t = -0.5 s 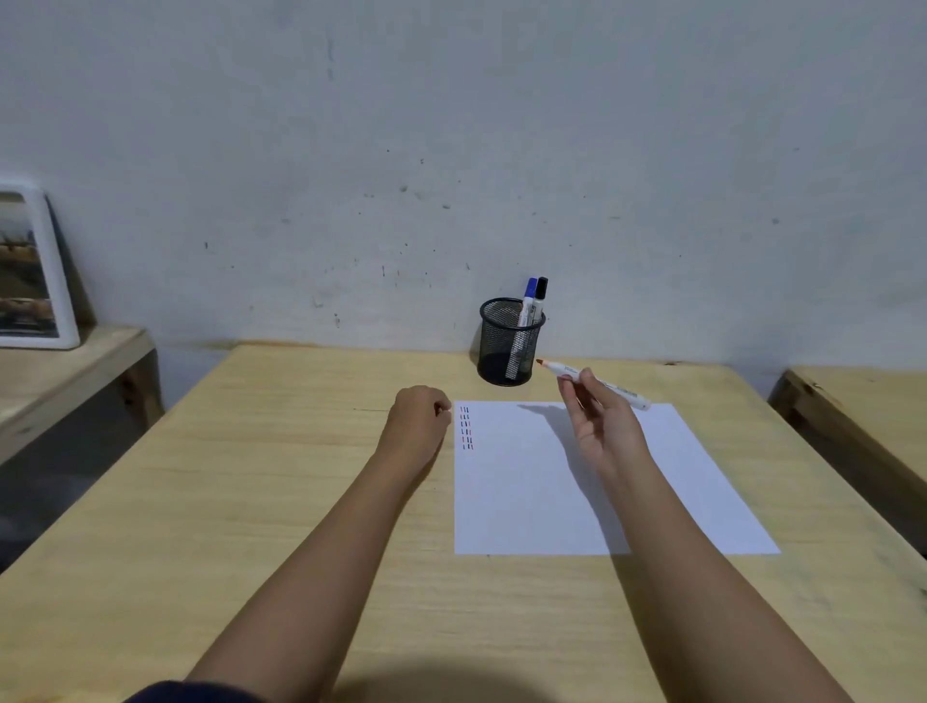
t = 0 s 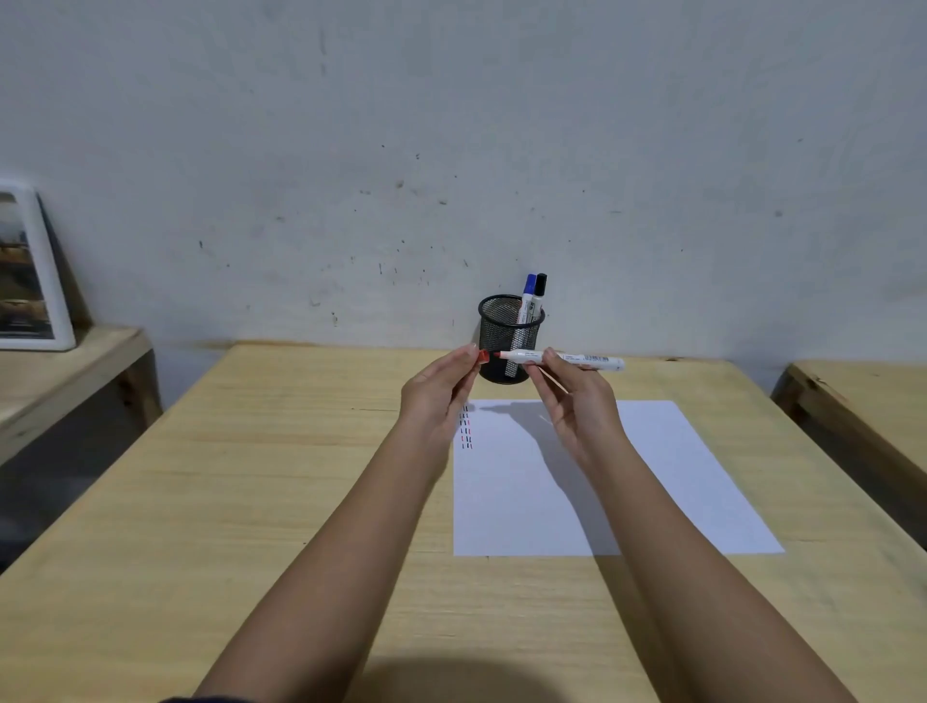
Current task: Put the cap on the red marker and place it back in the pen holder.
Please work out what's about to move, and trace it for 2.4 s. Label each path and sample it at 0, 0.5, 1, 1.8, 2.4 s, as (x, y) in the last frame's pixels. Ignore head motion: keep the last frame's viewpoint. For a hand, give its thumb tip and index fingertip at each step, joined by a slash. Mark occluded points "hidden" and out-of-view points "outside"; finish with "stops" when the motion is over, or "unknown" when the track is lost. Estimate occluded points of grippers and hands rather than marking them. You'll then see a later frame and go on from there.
white marker with red tip: (561, 359) (557, 360) (521, 358) (545, 280) (534, 325)
red marker cap: (481, 357) (494, 364) (465, 335) (566, 245) (547, 289)
left hand: (477, 352)/(473, 349) (500, 359)/(492, 354) (465, 332)/(456, 324) (522, 350)/(491, 318) (525, 349)/(500, 321)
right hand: (545, 353)/(542, 352) (531, 355)/(533, 358) (537, 367)/(538, 356) (538, 280)/(545, 279) (535, 307)/(541, 303)

